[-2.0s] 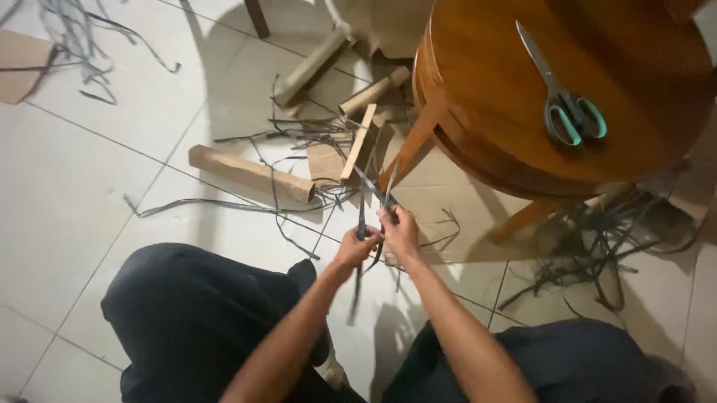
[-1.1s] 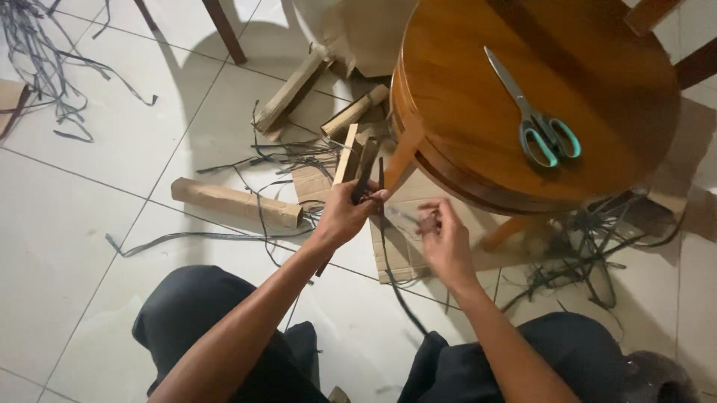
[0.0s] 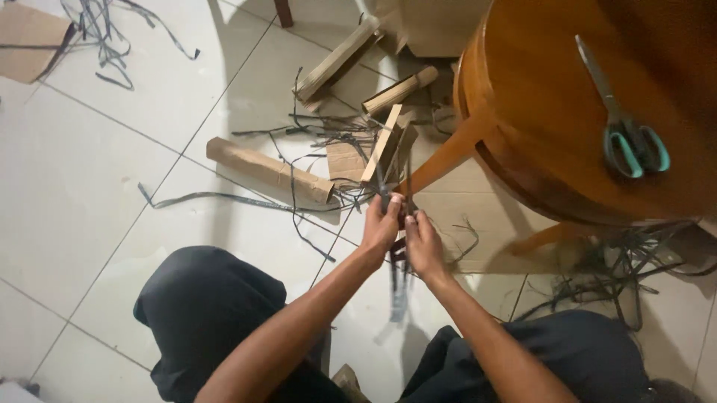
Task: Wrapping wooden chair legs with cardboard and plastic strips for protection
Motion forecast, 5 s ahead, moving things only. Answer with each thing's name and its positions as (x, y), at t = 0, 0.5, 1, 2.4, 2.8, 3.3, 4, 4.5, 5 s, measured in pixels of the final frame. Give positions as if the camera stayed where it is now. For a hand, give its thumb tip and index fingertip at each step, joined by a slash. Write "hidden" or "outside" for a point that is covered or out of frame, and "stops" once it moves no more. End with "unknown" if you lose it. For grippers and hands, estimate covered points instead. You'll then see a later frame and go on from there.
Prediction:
long folded cardboard sleeve: (270, 171) (270, 171) (333, 177) outside outside outside (558, 242) (493, 267) (567, 281)
round wooden chair: (599, 106) (599, 106) (599, 106) (599, 106) (629, 90) (675, 92) (678, 125) stops
bunch of black plastic strips: (399, 229) (426, 237) (439, 227) (482, 320) stops
tangle of loose plastic strips: (319, 134) (319, 134) (319, 134) (347, 169) (388, 233) (388, 233) (388, 233) (337, 155) (326, 157)
left hand: (396, 198)/(404, 201) (368, 192)/(341, 202) (362, 208)/(361, 211) (398, 122)/(388, 130) (485, 39)/(477, 62) (527, 84)/(467, 91) (424, 257)/(434, 227) (348, 224)/(357, 204) (435, 267)/(441, 251)
right hand: (406, 220)/(402, 222) (433, 255)/(439, 253) (428, 231)/(438, 226) (475, 278)/(515, 255) (646, 251)/(620, 226) outside (509, 245)/(507, 257) (449, 269)/(468, 278) (496, 260)/(511, 279)

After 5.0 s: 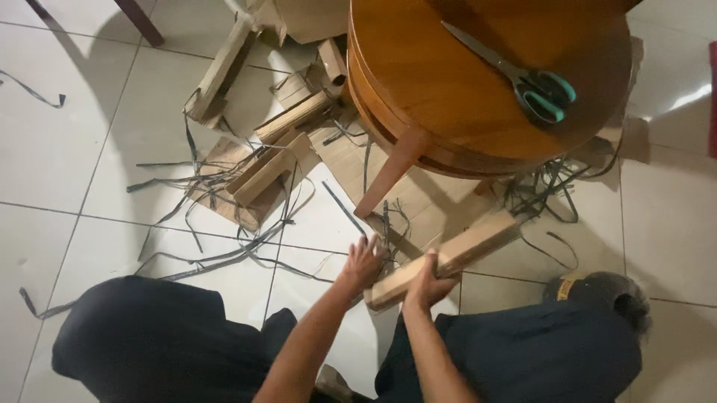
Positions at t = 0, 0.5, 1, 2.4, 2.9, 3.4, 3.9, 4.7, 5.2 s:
long folded cardboard sleeve: (445, 259) (432, 260) (421, 239) (406, 206) (387, 182) (402, 177) (398, 183) (396, 194) (395, 196)
left hand: (382, 265)/(385, 249) (350, 282)/(354, 274) (294, 249)/(258, 238) (381, 206)/(370, 184) (369, 173)/(364, 160) (405, 208)/(387, 162) (416, 214)/(399, 166) (403, 220)/(391, 194) (404, 225)/(386, 196)
right hand: (428, 247)/(447, 261) (432, 249)/(438, 260) (421, 250)/(415, 248) (382, 216)/(407, 195) (395, 188)/(427, 174) (380, 189)/(402, 163) (386, 198)/(401, 175) (399, 199)/(410, 198) (397, 200)/(409, 184)

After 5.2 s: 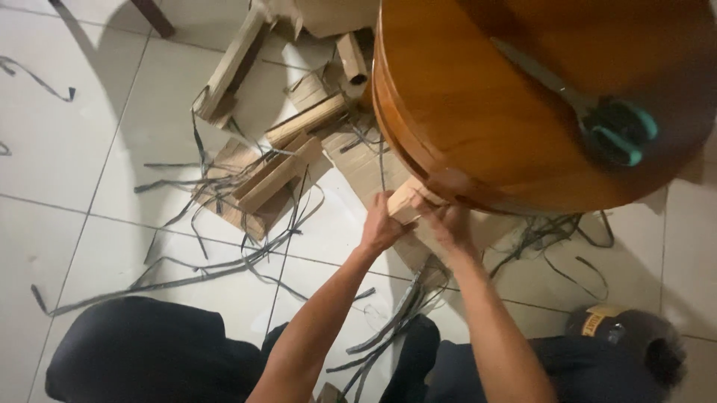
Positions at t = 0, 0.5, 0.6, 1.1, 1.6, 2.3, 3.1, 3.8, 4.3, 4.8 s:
long folded cardboard sleeve: (409, 199) (406, 197) (405, 199) (406, 205) (417, 215) (388, 240) stops
single black plastic strip: hidden hidden hidden hidden hidden hidden (370, 306) (278, 236) (340, 209) (279, 246)
left hand: (414, 226)/(395, 194) (391, 223)/(385, 199) (391, 224)/(386, 202) (392, 229)/(385, 212) (381, 235)/(375, 204) (347, 278)/(342, 271) (362, 253)/(363, 242) (216, 196)/(226, 200) (232, 209)/(205, 192) (281, 231)/(282, 222)
right hand: (410, 203)/(424, 186) (396, 197)/(444, 179) (396, 199)/(439, 181) (390, 204)/(410, 183) (399, 185)/(417, 209) (428, 248)/(433, 254) (363, 283)/(365, 283) (307, 247)/(292, 235) (315, 229)/(300, 236) (296, 281)/(286, 284)

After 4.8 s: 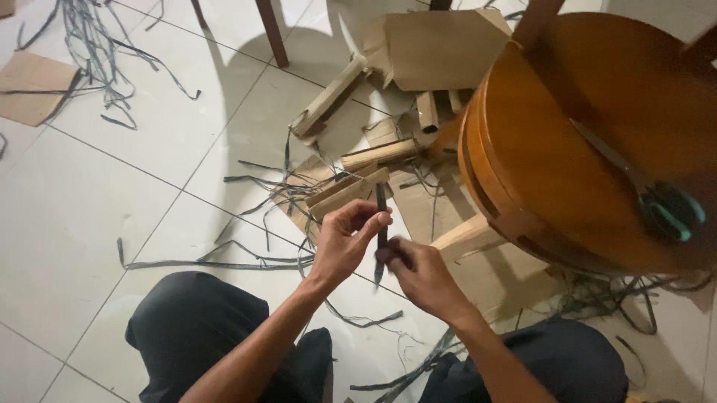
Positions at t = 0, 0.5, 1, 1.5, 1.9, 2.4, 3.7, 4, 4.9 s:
single black plastic strip: (382, 229) (400, 220) (393, 235) (393, 244) (389, 234) (387, 239) (390, 253) (388, 249) (406, 257)
left hand: (388, 217)/(388, 212) (396, 234)/(390, 226) (390, 227)/(391, 223) (388, 231)/(388, 227) (385, 232)/(387, 228) (379, 235)/(382, 231) (382, 244)/(381, 242) (381, 246)/(383, 242) (393, 241)/(394, 235)
right hand: (388, 260)/(379, 262) (400, 229)/(400, 230) (398, 229)/(394, 231) (396, 232)/(392, 234) (393, 232)/(392, 235) (400, 231)/(397, 236) (395, 243)/(390, 246) (395, 238)/(391, 243) (408, 246)/(405, 245)

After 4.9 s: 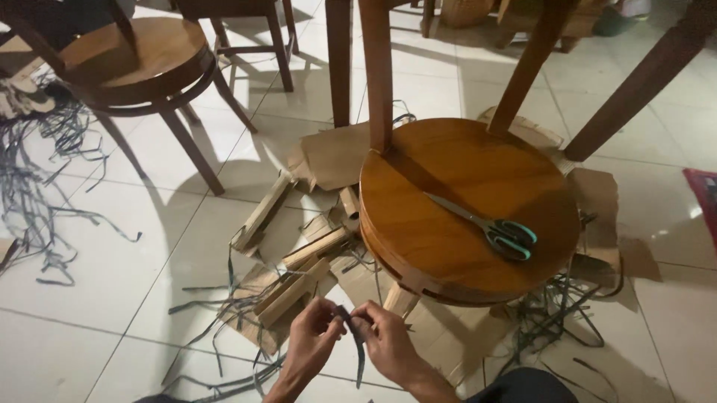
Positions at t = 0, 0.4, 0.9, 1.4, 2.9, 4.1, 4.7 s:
single black plastic strip: (355, 336) (358, 318) (352, 310) (361, 327) (357, 338) (339, 327) (340, 314)
left hand: (342, 322)/(342, 316) (351, 310)/(352, 306) (352, 304)/(349, 307) (350, 302)/(350, 298) (352, 313)/(352, 308) (317, 300)/(318, 297) (323, 297)/(325, 292)
right hand: (352, 323)/(350, 323) (362, 310)/(358, 312) (357, 309)/(356, 307) (364, 307)/(357, 307) (362, 310)/(363, 312) (356, 345)/(357, 339) (367, 351)/(366, 342)

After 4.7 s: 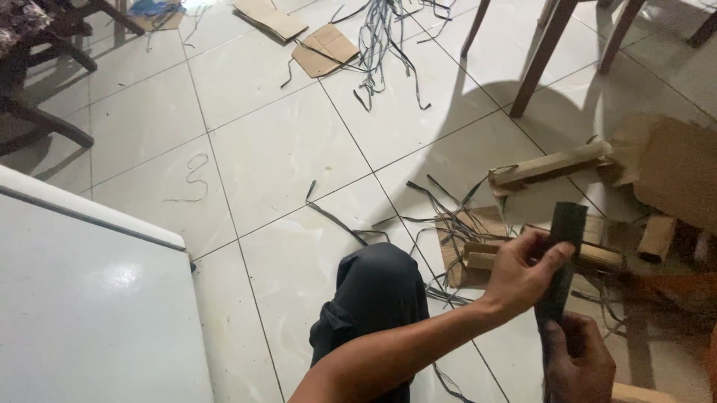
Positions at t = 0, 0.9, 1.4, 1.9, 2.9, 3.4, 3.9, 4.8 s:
single black plastic strip: (557, 280) (549, 270) (545, 268) (505, 316) outside outside outside outside
left hand: (567, 256)/(565, 250) (567, 236)/(563, 235) (559, 231)/(558, 233) (557, 229)/(558, 238) outside outside outside outside

